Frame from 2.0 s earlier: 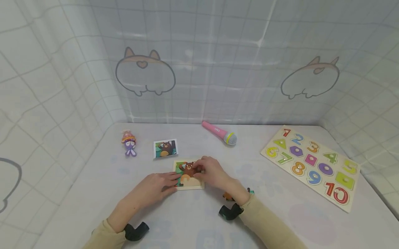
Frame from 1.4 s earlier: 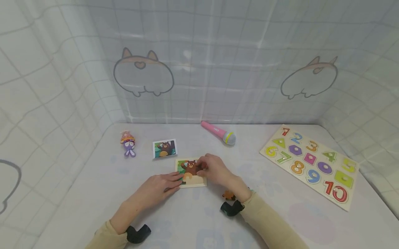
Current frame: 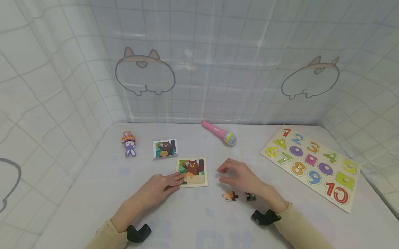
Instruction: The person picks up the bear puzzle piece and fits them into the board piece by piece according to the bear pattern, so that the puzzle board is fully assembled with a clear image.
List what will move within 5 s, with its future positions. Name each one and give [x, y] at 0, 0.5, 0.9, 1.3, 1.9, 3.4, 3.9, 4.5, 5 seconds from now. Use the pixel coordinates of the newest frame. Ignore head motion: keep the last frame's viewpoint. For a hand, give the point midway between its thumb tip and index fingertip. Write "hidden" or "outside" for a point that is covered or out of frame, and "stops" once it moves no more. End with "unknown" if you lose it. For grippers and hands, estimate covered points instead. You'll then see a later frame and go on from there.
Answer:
orange and brown puzzle piece: [230, 196] [230, 196] [230, 196] [229, 195] [228, 191] [228, 190] [227, 188] [206, 180] [192, 177]
right hand: [213, 179] [226, 184] [226, 191] [226, 197] [225, 194] [225, 193] [224, 192] [204, 182] [191, 179]

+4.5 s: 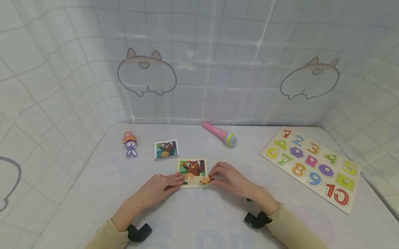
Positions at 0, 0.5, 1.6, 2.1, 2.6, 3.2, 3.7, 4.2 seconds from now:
orange and brown puzzle piece: [206, 181] [193, 177] stops
left hand: [177, 187] [177, 187] [175, 186] [178, 187] [183, 189] [186, 190] [186, 191] [187, 193]
right hand: [205, 183] [192, 179] [189, 181] [189, 183] [190, 182] [191, 180] stops

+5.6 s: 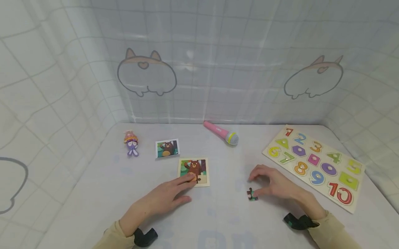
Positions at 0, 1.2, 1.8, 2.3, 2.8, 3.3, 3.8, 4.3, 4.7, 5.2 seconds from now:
green and brown puzzle piece: [252, 194] [249, 185] [249, 185] [245, 181] [227, 178] [210, 176] [202, 177] stops
right hand: [246, 190] [245, 190] [246, 190] [242, 186] [225, 184] [206, 180] [197, 180] stops

